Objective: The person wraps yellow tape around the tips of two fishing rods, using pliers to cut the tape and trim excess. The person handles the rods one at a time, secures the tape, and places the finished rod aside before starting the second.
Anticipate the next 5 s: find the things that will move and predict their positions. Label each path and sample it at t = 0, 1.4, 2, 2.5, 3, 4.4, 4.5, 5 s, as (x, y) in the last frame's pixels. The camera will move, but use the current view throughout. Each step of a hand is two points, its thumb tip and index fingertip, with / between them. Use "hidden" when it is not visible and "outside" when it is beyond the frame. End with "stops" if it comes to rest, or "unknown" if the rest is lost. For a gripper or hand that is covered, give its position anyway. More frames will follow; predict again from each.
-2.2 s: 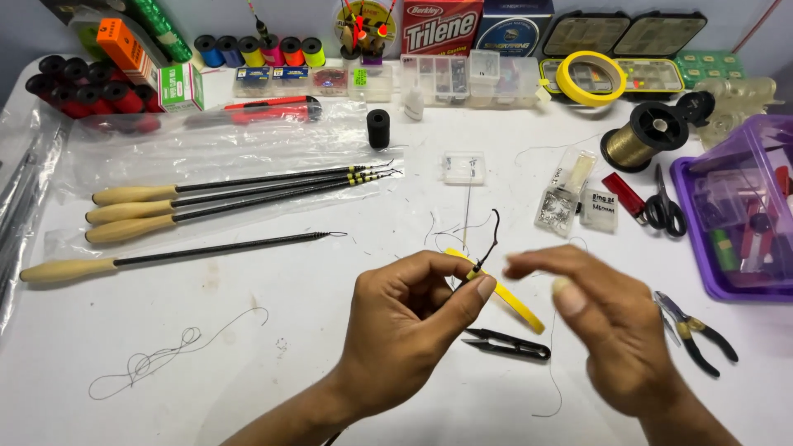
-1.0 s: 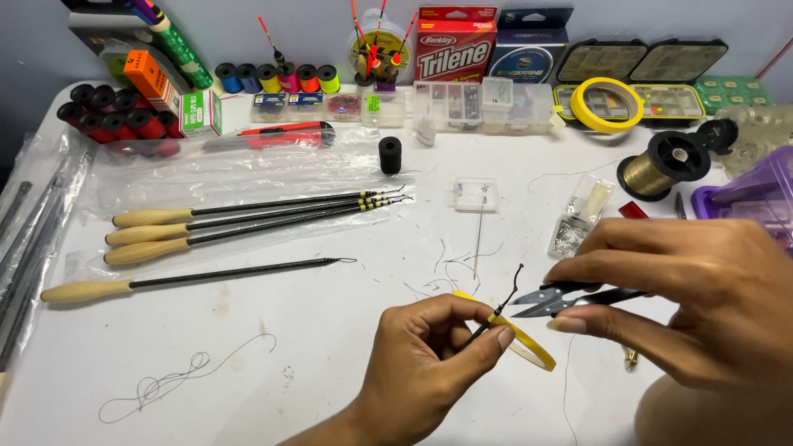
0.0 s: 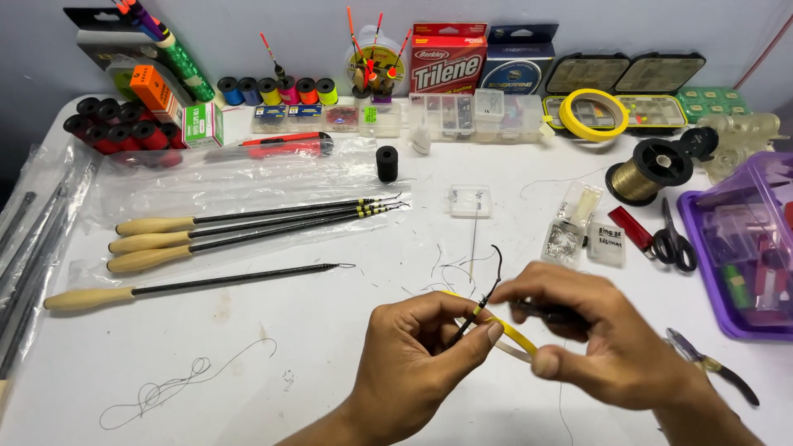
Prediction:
black telescopic fishing rod with wooden handle: (461, 330) (495, 333) (509, 329) (491, 355) (470, 365) (487, 351) stops
thin yellow tape roll: (498, 326) (513, 265) (566, 296) (537, 372) (516, 376) (517, 365) stops
black thread snips: (549, 315) (582, 314) (647, 349) outside outside outside outside (563, 445)
left hand: (497, 328)/(493, 332) (496, 345)/(447, 380) (506, 341)/(504, 341) (490, 364)/(491, 352) (472, 369)/(474, 351) (473, 371)/(480, 350) stops
right hand: (538, 362)/(492, 304) (522, 302)/(519, 317) (607, 324)/(587, 317) (561, 402)/(560, 372) (527, 398)/(530, 372) (529, 387)/(534, 366) (529, 387)/(534, 366) (523, 387)/(527, 360)

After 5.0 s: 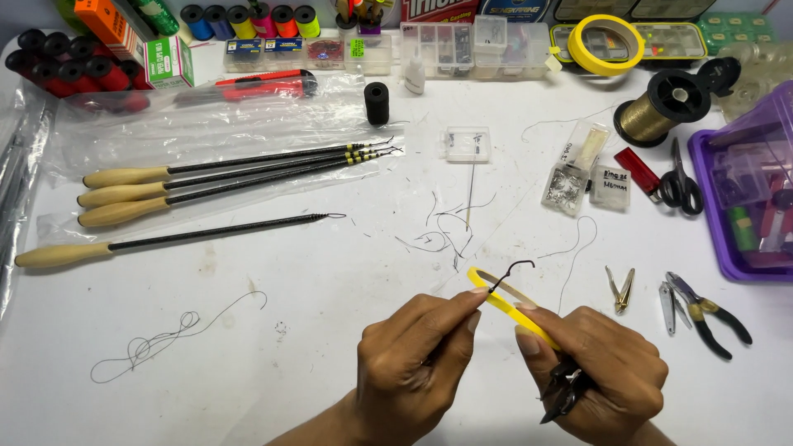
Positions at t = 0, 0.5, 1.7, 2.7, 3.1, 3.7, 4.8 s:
black telescopic fishing rod with wooden handle: (486, 296) (497, 330) (497, 318) (511, 315) (506, 327) (486, 369) (474, 374)
thin yellow tape roll: (514, 308) (513, 314) (520, 307) (521, 323) (513, 334) (536, 413) (512, 373)
black thread snips: (565, 388) (570, 365) (579, 357) (574, 369) (576, 395) (614, 351) (584, 413)
left hand: (469, 315)/(480, 290) (484, 338)/(503, 318) (494, 331)/(492, 325) (506, 326)/(485, 349) (503, 340)/(488, 364) (512, 376)/(512, 372) (511, 379)/(510, 362)
right hand: (525, 332)/(530, 305) (527, 332)/(527, 341) (527, 317)/(535, 340) (525, 326)/(536, 354) (525, 346)/(522, 365) (590, 390)/(578, 326) (524, 412)/(538, 419)

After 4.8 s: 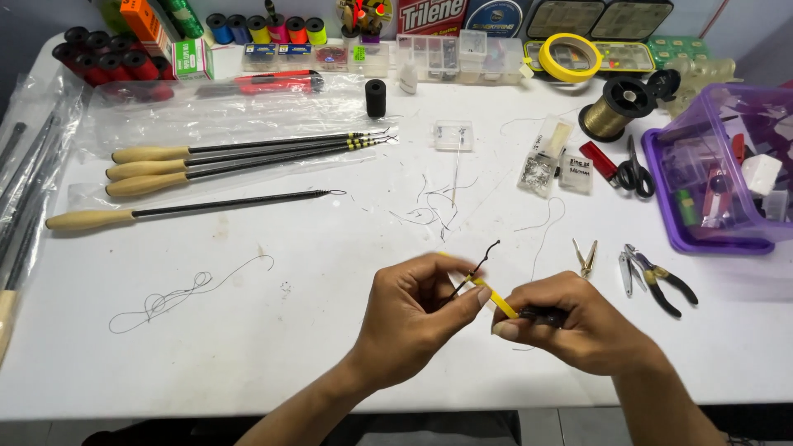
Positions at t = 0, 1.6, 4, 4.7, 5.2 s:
black telescopic fishing rod with wooden handle: (456, 291) (496, 324) (311, 383) (332, 368) (351, 295)
thin yellow tape roll: (487, 290) (631, 266) stops
black thread snips: (543, 316) (609, 330) stops
left hand: (486, 292)/(485, 281) (490, 339)/(483, 273) (194, 445)/(192, 423) (241, 417)/(240, 400) (257, 314)/(264, 297)
right hand: (498, 331)/(510, 341) (511, 321)/(506, 323) (508, 300)/(508, 286) (502, 305)/(508, 285) (510, 279)/(516, 262)

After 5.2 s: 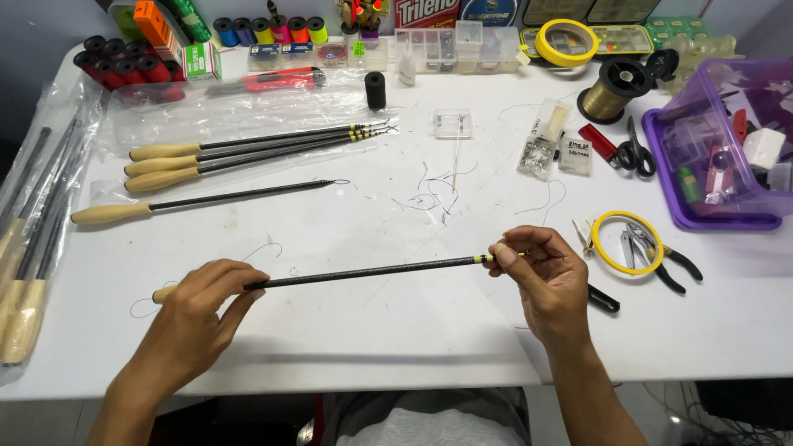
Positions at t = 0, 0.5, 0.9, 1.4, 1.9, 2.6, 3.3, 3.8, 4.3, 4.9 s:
black telescopic fishing rod with wooden handle: (347, 274) (343, 258) (349, 255) (341, 241) (266, 170) (260, 163) (260, 172) (259, 167) (256, 167) (261, 159)
black telescopic fishing rod with wooden handle: (208, 199) (208, 199) (208, 199) (208, 199) (208, 199) (208, 199) (208, 199) (208, 199) (208, 199) (190, 198)
left hand: (259, 295)/(265, 279) (253, 277)/(259, 270) (260, 277)/(265, 269) (255, 264)/(260, 253) (204, 194)/(211, 181) (196, 187)/(203, 178) (194, 192)/(201, 179) (193, 190)/(198, 183) (201, 193)/(196, 178) (267, 200)/(258, 188)
right hand: (501, 254)/(507, 238) (502, 242)/(513, 225) (509, 238)/(521, 213) (585, 215)/(556, 207) (583, 241)/(564, 243) (574, 242)/(555, 243) (570, 244)/(550, 247) (576, 245)/(556, 250) (589, 242)/(568, 248) (613, 254)/(611, 248)

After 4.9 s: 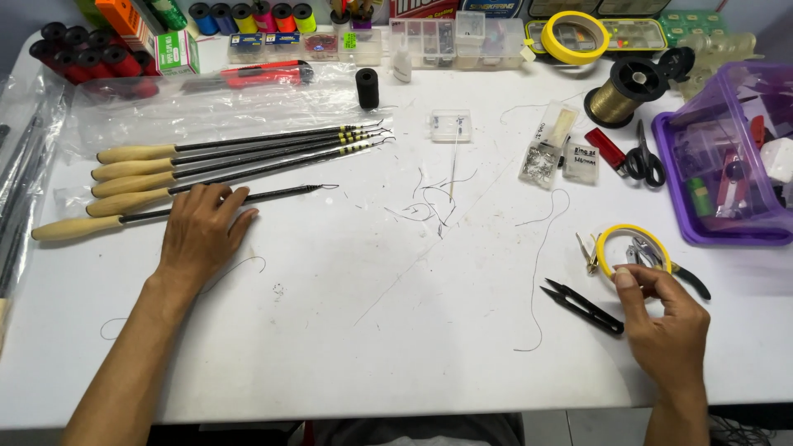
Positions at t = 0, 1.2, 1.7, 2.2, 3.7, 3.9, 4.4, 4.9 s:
black telescopic fishing rod with wooden handle: (164, 214) (200, 265) (266, 293) (351, 319) (425, 372) (428, 372) (433, 379) (434, 382)
thin yellow tape roll: (634, 254) (585, 278) (586, 317) (586, 376) (505, 332) (502, 329) (504, 328) (509, 331)
left hand: (253, 209)/(243, 196) (253, 214)/(259, 199) (272, 287)/(267, 275) (357, 320)/(354, 304) (457, 337)/(456, 306) (457, 339)/(461, 310) stops
right hand: (623, 276)/(621, 268) (591, 329)/(569, 316) unknown

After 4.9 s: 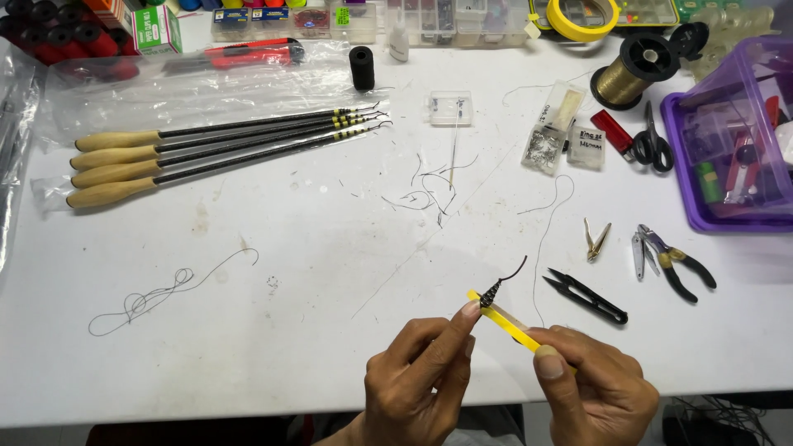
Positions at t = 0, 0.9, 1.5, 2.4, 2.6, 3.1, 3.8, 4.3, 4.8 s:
black telescopic fishing rod with wooden handle: (436, 384) (437, 385) (477, 302) (455, 349) (454, 351) (444, 347) (456, 354) (460, 358) (462, 345)
thin yellow tape roll: (513, 326) (514, 325) (518, 319) (510, 317) (508, 319) (522, 323) (507, 324) (504, 330) (492, 335)
left hand: (463, 338)/(470, 309) (462, 336)/(470, 307) (449, 339)/(465, 304) (449, 360)/(468, 320) (444, 360)/(467, 324) (465, 350)/(455, 311) (448, 360)/(473, 330) (460, 366)/(472, 361) (464, 349)/(470, 381)
right hand: (544, 350)/(530, 331) (543, 348)/(534, 329) (535, 342)/(524, 323) (502, 332)/(504, 349) (501, 338)/(501, 349) (513, 341)/(514, 356) (502, 345)/(497, 352) (497, 353)/(494, 361) (486, 356)/(479, 370)

